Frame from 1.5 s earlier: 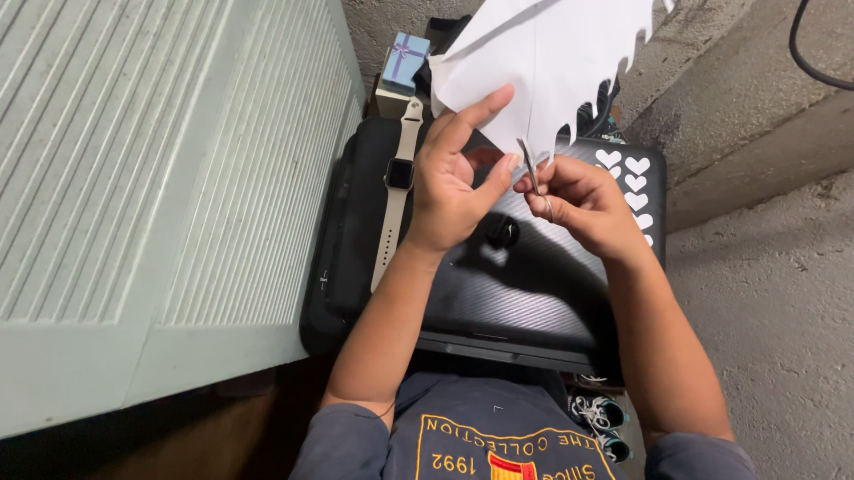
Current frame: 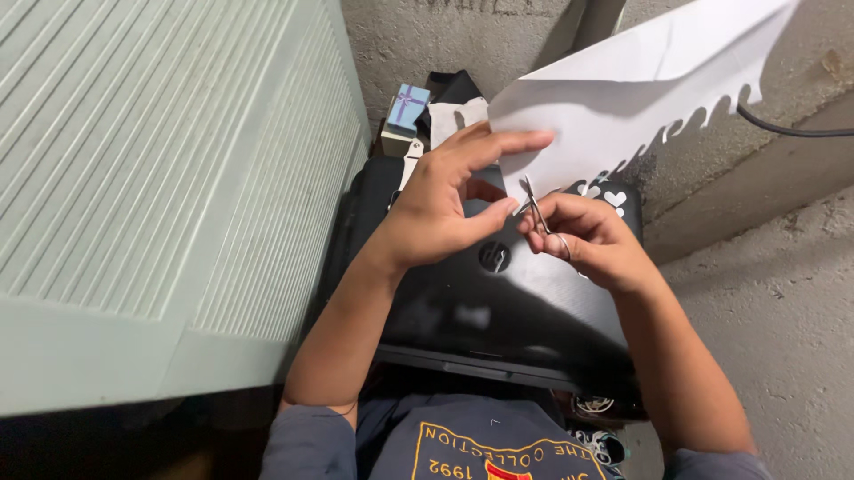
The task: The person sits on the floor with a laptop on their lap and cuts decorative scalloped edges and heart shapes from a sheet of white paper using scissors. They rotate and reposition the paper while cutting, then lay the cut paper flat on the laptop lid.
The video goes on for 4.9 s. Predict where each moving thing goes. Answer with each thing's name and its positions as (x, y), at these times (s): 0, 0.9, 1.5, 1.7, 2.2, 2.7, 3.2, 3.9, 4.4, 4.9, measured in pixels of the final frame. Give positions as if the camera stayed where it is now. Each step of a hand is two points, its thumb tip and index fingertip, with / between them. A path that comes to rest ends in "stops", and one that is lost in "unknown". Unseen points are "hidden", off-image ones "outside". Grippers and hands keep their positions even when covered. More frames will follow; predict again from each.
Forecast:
white paper envelope with scalloped edge: (627, 96) (611, 228) (617, 233) (626, 235) (603, 242) (551, 256) (558, 253) (454, 189) (485, 206) (442, 200)
small metal scissors: (536, 211) (555, 275) (564, 276) (578, 281) (590, 272) (554, 294) (551, 293) (602, 225) (587, 191) (593, 198)
left hand: (511, 202)/(547, 136) (485, 286)/(559, 264) (505, 300)/(591, 278) (516, 304)/(598, 282) (514, 296)/(580, 271) (486, 318)/(548, 308) (487, 323)/(547, 314) (387, 216)/(383, 179) (453, 198)/(450, 187) (554, 205)/(556, 198)
right hand: (550, 244)/(526, 227) (583, 304)/(562, 292) (603, 311)/(581, 299) (607, 305)/(583, 292) (619, 303)/(587, 288) (578, 322)/(565, 302) (574, 313)/(552, 290) (611, 259)/(584, 238) (575, 224)/(582, 216) (571, 206)/(574, 191)

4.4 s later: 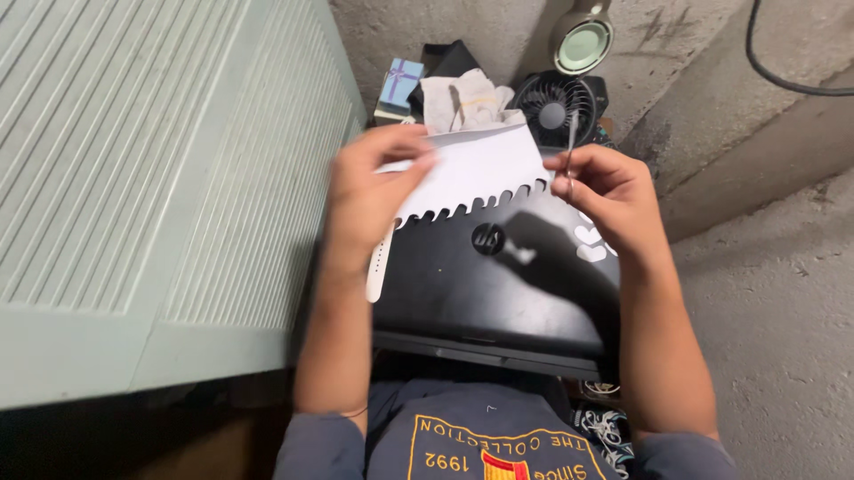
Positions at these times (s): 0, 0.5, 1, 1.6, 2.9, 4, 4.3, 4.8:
white paper envelope with scalloped edge: (467, 171) (422, 165) stops
small metal scissors: (571, 149) (578, 157) (583, 150) (573, 148) (587, 147) (584, 150) (589, 151) (581, 151)
left hand: (430, 164)/(426, 152) (537, 166)/(541, 159) (543, 172)/(547, 164) (537, 165)/(539, 146) (538, 174)/(546, 151) (532, 169)/(536, 187) (542, 175)/(539, 183) (543, 173)/(546, 184)
right hand: (559, 186)/(566, 176) (555, 167)/(558, 150) (561, 165)/(565, 154) (556, 161)/(559, 151) (564, 166)/(566, 145) (560, 169)/(566, 149) (565, 171)/(571, 151) (553, 169)/(562, 152)

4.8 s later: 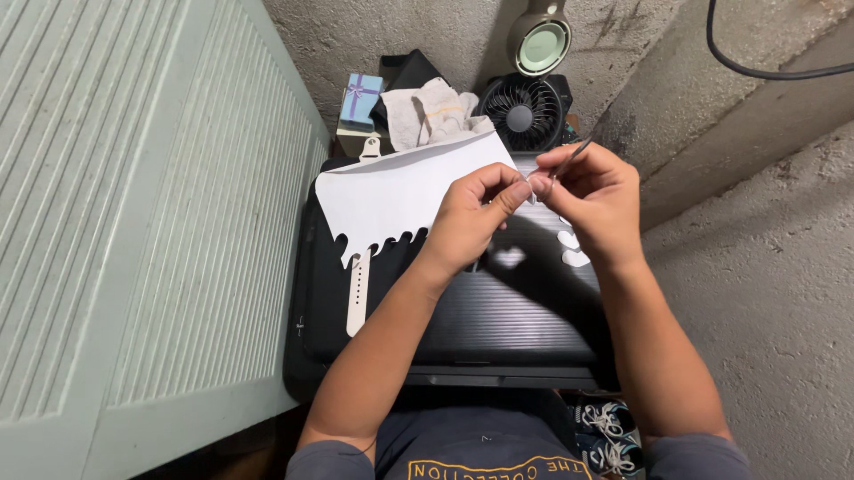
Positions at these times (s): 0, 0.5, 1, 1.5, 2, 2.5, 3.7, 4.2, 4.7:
white paper envelope with scalloped edge: (399, 192) (399, 192) (399, 192) (399, 192) (399, 192) (399, 192) (435, 182) (431, 160) (471, 96)
small metal scissors: (566, 161) (554, 159) (571, 157) (615, 202) (634, 261) (620, 266) (547, 169) (575, 138) (573, 134)
small white paper heart: (530, 189) (518, 183) (524, 177) (577, 229) (604, 276) (599, 273) (612, 271) stops
left hand: (528, 188)/(532, 198) (518, 175)/(521, 193) (529, 190)/(516, 191) (529, 189)/(519, 184) (517, 182)/(511, 186) (521, 184)/(513, 187) (394, 164)/(393, 145) (379, 143)/(375, 133) (410, 129)/(395, 106)
right hand: (538, 182)/(545, 164) (529, 176)/(536, 161) (542, 175)/(552, 162) (598, 226)/(605, 212) (617, 270)/(629, 260) (611, 280)/(615, 268) (527, 183)/(535, 171) (550, 153)/(558, 144) (551, 142)/(553, 128)

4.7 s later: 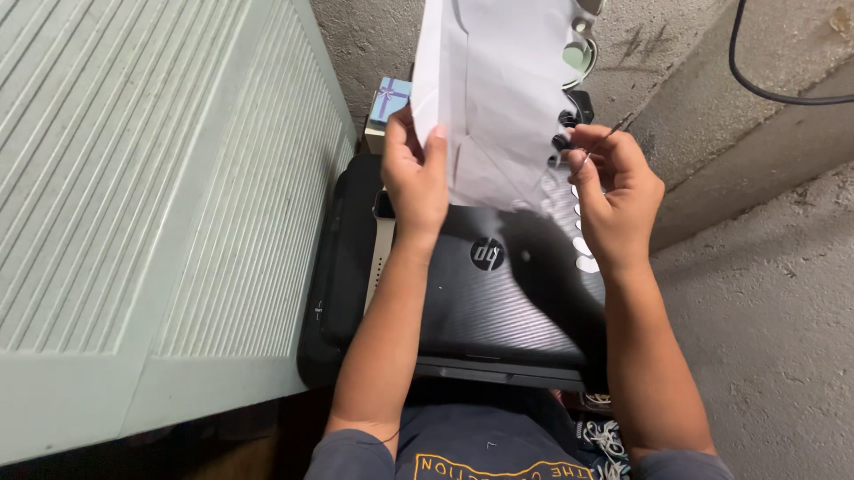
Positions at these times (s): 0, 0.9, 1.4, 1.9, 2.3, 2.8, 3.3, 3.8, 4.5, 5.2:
white paper envelope with scalloped edge: (500, 100) (510, 87) (591, 115) (496, 73) (458, 86) (426, 82) (439, 91) (442, 92) (452, 97) (442, 94)
small metal scissors: (598, 143) (564, 165) (610, 192) (568, 195) (522, 222) (531, 191) (533, 185) (536, 186) (555, 181) (550, 170)
left hand: (438, 128)/(425, 105) (475, 149)/(465, 118) (540, 193)/(524, 163) (506, 186)/(506, 162) (471, 165)/(473, 143) (467, 144)/(488, 139) (473, 146)/(495, 149) (477, 153)/(504, 163) (485, 156)/(498, 141) (481, 158)/(487, 136)
right hand: (575, 149)/(578, 135) (534, 179)/(549, 158) (558, 192)/(568, 161) (520, 199)/(539, 157) (510, 230)/(515, 213) (541, 216)/(510, 218) (554, 213)/(504, 205) (552, 220)/(506, 205) (571, 203)/(519, 184) (563, 198)/(564, 173)

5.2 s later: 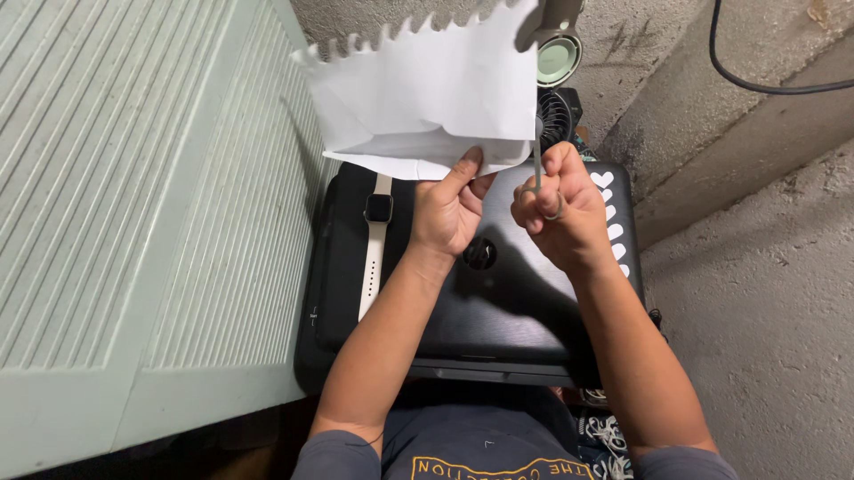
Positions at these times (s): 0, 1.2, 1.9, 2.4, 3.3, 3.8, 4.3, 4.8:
white paper envelope with scalloped edge: (427, 96) (426, 102) (430, 102) (445, 106) (450, 106) (445, 105) (412, 115) (468, 96)
small metal scissors: (538, 167) (533, 186) (533, 185) (558, 176) (563, 179) (570, 168) (567, 156) (573, 159)
left hand: (470, 157)/(474, 135) (463, 161)/(479, 144) (465, 159)/(480, 144) (482, 169)/(495, 150) (487, 170)/(496, 146) (486, 169)/(500, 150) (480, 172)/(490, 151) (494, 168)/(509, 197)
right hand: (551, 194)/(552, 169) (557, 211)/(521, 183) (564, 227)/(521, 183) (585, 210)/(528, 145) (585, 192)/(562, 166) (595, 187)/(568, 165) (610, 181)/(561, 171) (592, 177)/(553, 150)

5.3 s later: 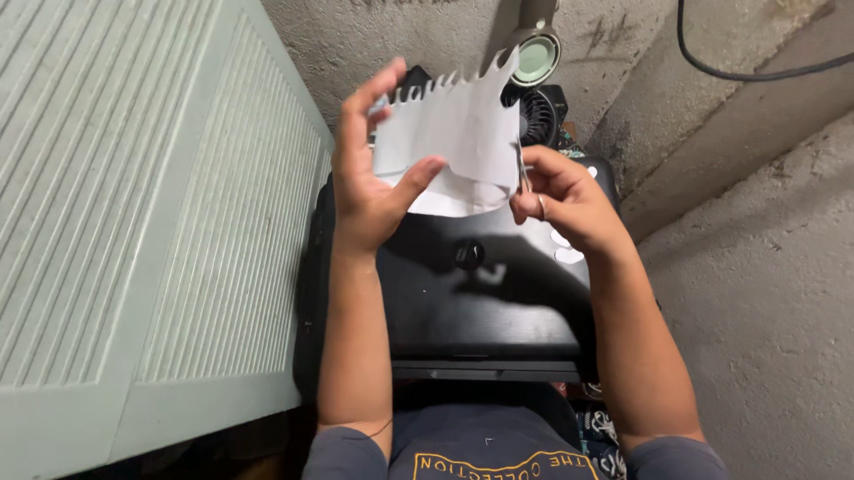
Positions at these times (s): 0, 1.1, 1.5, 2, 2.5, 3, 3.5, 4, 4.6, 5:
white paper envelope with scalloped edge: (451, 141) (469, 175) (467, 179) (467, 177) (465, 185) (466, 183) (473, 190) (471, 195) (467, 198) (465, 203)
small metal scissors: (522, 176) (543, 181) (537, 184) (535, 183) (533, 183) (541, 183) (543, 184) (547, 186) (535, 185) (528, 185)
left hand: (447, 162)/(391, 86) (514, 146)/(523, 118) (521, 145)/(525, 127) (515, 148)/(518, 128) (513, 151)/(517, 138) (508, 152)/(515, 136) (520, 156)/(526, 141) (524, 163)/(529, 148) (513, 166)/(516, 149) (511, 181)/(513, 162)
right hand: (524, 203)/(505, 167) (566, 217)/(523, 179) (559, 224)/(520, 182) (557, 223)/(526, 181) (559, 220)/(532, 191) (570, 219)/(540, 193) (565, 225)/(541, 191) (572, 222)/(542, 193) (551, 217)/(545, 198) (545, 219)/(541, 201)

